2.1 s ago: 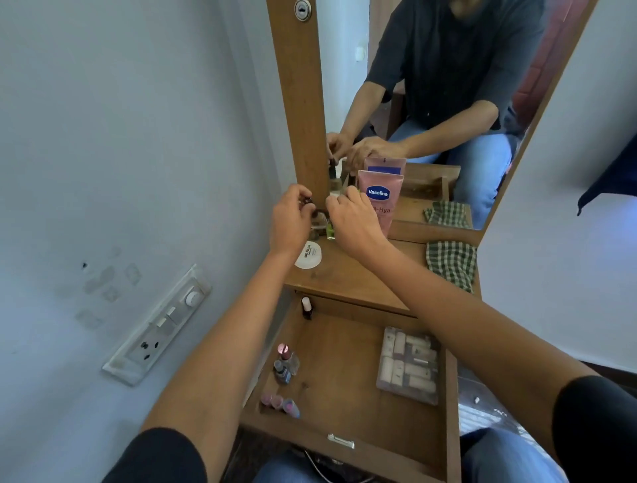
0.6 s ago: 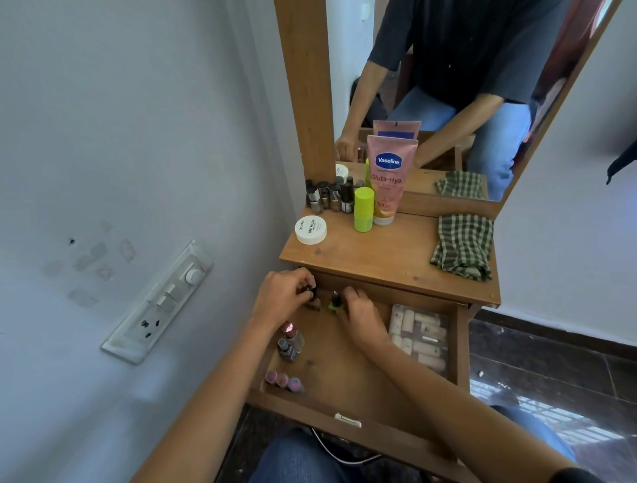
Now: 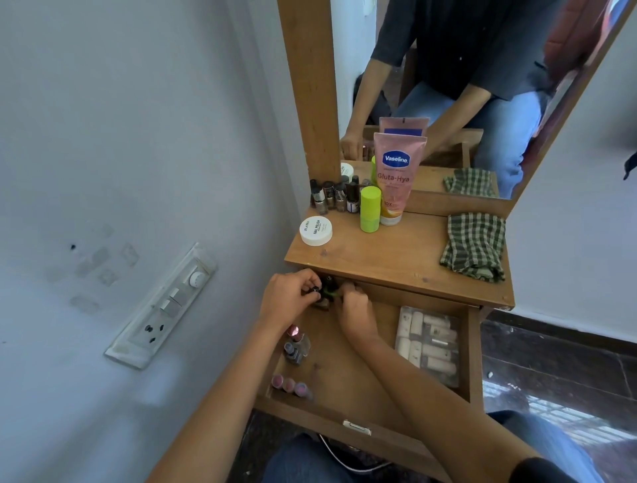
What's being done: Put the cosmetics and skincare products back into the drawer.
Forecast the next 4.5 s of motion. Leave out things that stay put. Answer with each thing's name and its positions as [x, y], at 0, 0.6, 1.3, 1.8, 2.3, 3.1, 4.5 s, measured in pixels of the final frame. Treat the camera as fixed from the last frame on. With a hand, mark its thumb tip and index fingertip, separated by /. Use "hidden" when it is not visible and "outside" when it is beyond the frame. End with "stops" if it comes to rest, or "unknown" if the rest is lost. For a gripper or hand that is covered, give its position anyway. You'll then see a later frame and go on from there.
beige nail polish bottle: [321, 298] [338, 299] [349, 293] stops
shimmery nail polish bottle: [320, 201] [320, 201] [320, 201] [320, 201] [317, 198] [319, 201] [316, 288]
brown nail polish bottle: [340, 199] [340, 199] [340, 199] [340, 199] [333, 197] [332, 200] [351, 286]
left hand: [319, 297]/[319, 288] [333, 299]/[329, 290] [331, 288]/[326, 283] [320, 256]/[317, 256] [319, 203]/[311, 186] [322, 201]/[324, 194] [317, 277]/[321, 266]
right hand: [343, 298]/[342, 293] [342, 309]/[346, 301] [357, 307]/[358, 297] [361, 277]/[356, 268] [341, 192]/[339, 178] [337, 188]/[335, 177] [359, 275]/[356, 268]

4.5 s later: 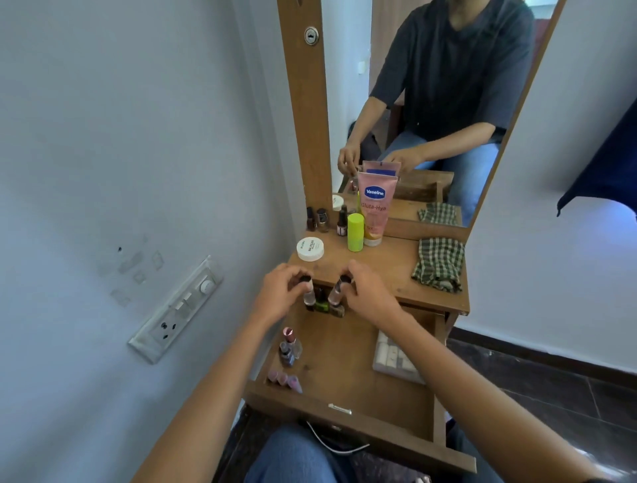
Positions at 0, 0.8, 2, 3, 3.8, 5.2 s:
shimmery nail polish bottle: [309, 293] [307, 303] [307, 309] stops
brown nail polish bottle: [337, 292] [322, 315] [318, 312] stops
dark red nail polish bottle: [311, 220] [311, 220] [311, 220] [311, 220] [310, 219] [318, 272]
glitter nail polish bottle: [322, 221] [322, 221] [322, 221] [322, 221] [321, 220] [340, 296]
left hand: [309, 283]/[313, 274] [304, 302]/[315, 296] [309, 305]/[311, 294] [307, 248]/[306, 236] [305, 220]/[309, 205] [315, 270]/[318, 262]
right hand: [343, 282]/[341, 276] [325, 320]/[316, 309] [320, 321]/[322, 316] [326, 260]/[323, 246] [318, 214]/[316, 203] [342, 291]/[340, 282]

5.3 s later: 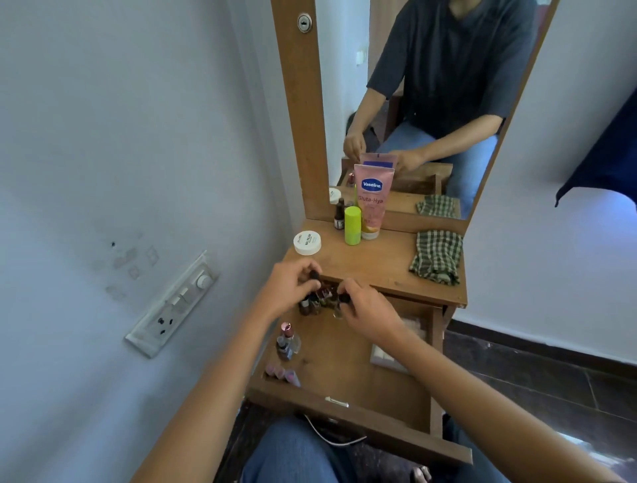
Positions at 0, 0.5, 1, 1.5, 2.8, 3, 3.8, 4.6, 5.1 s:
lime green bottle: [352, 225] [352, 225] [352, 225] [352, 225] [352, 225] [352, 225] [361, 237] [367, 236] [367, 236]
dark red nail polish bottle: [321, 288] [323, 309] stops
glitter nail polish bottle: [340, 304] [344, 322] [340, 314] [334, 310] stops
left hand: [317, 285]/[321, 277] [323, 307]/[328, 300] [316, 303]/[326, 298] [313, 302]/[320, 292] [319, 283]/[315, 278] [314, 258]/[315, 256] [321, 222]/[325, 212] [327, 209]/[334, 201] [338, 206]/[334, 205]
right hand: [343, 303]/[341, 292] [348, 325]/[343, 311] [341, 323]/[342, 309] [335, 320]/[338, 312] [340, 302]/[342, 298] [342, 256]/[346, 236] [358, 227]/[367, 218] [334, 231]/[343, 206] [343, 222]/[339, 215]

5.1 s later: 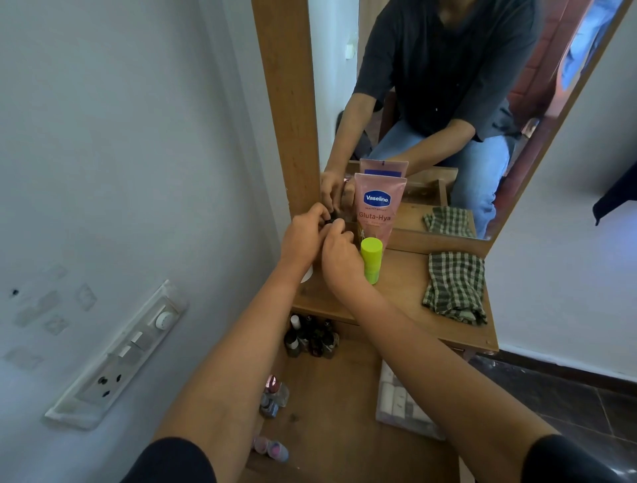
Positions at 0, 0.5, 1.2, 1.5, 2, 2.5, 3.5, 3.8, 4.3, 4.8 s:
lime green bottle: [371, 260] [371, 260] [371, 260] [371, 260] [371, 260] [371, 260] [371, 260] [371, 260] [370, 259] [359, 265]
round white jar: [307, 274] [307, 274] [307, 274] [307, 274] [307, 274] [307, 274] [307, 274] [307, 274] [298, 272] [296, 263]
dark dropper bottle: [329, 221] [318, 241] [288, 360] [284, 365] [292, 365] [348, 365] [378, 348] stops
small brown lipstick tube: hidden [320, 283] [300, 458] [291, 457] stops
left hand: [333, 222]/[328, 220] [306, 227]/[307, 220] [275, 338]/[272, 327] [270, 345]/[267, 332] [280, 343]/[280, 331] [347, 359]/[347, 340] [381, 352]/[372, 344] [369, 344]/[362, 339] [319, 285]/[288, 268] [315, 271]/[281, 253]
right hand: [340, 242]/[334, 232] [327, 274]/[332, 272] [307, 460]/[302, 455] [297, 461]/[296, 452] [324, 432]/[309, 415] [350, 383]/[349, 364] [392, 386]/[398, 364] [391, 375]/[391, 363] [362, 278]/[382, 259] [360, 286]/[364, 265]

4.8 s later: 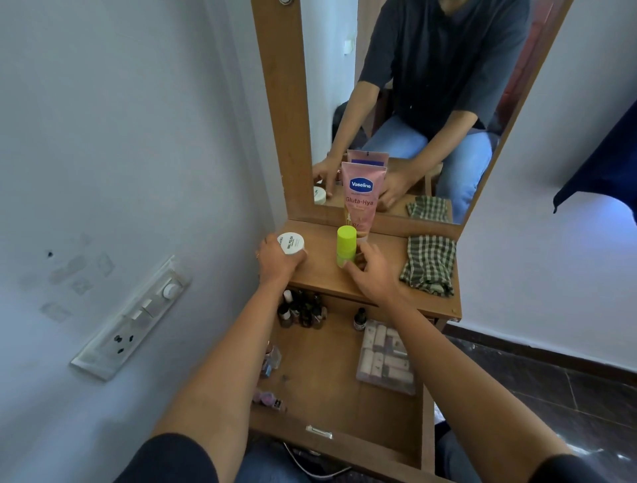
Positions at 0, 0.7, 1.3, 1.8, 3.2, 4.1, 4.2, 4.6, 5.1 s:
lime green bottle: [345, 246] [343, 263] [341, 333] [332, 335] [340, 315] stops
round white jar: [290, 244] [294, 283] [275, 311] [278, 315] [291, 320] [304, 342] [302, 343] [289, 342] [292, 341]
left hand: [306, 251]/[276, 235] [313, 290]/[284, 272] [295, 325]/[263, 297] [296, 327]/[265, 298] [308, 329]/[282, 298] [273, 319]/[265, 298] [273, 320]/[266, 299] [277, 322]/[271, 301] [299, 319]/[292, 297]
right hand: [345, 263]/[349, 246] [339, 281]/[344, 261] [345, 359]/[348, 334] [336, 360]/[344, 332] [311, 312]/[300, 330] [305, 353]/[318, 349] [307, 353]/[317, 351] [295, 346]/[297, 347] [356, 263]/[357, 257]

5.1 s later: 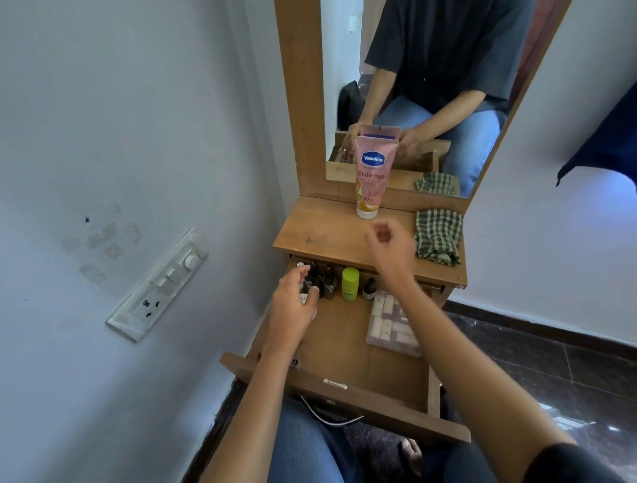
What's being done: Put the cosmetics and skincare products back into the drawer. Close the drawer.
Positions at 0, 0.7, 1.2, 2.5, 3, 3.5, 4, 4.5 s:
wooden drawer: [345, 339] [345, 339] [345, 339] [345, 339] [345, 339] [355, 307] [362, 283] [367, 276]
pink Vaseline tube: [371, 175] [372, 177] [367, 278] [398, 454] outside outside outside hidden
left hand: [314, 285]/[307, 265] [317, 292]/[312, 270] [293, 302]/[290, 280] [329, 370]/[317, 332] [336, 394]/[312, 345] [345, 353]/[298, 319] [360, 292]/[314, 259] [347, 266]/[356, 232]
right hand: [368, 232]/[369, 227] [371, 183]/[380, 180] [366, 276]/[360, 266] [378, 368]/[363, 354] [382, 416]/[383, 363] [387, 365]/[394, 319] [395, 305]/[419, 265] [413, 278]/[420, 240]

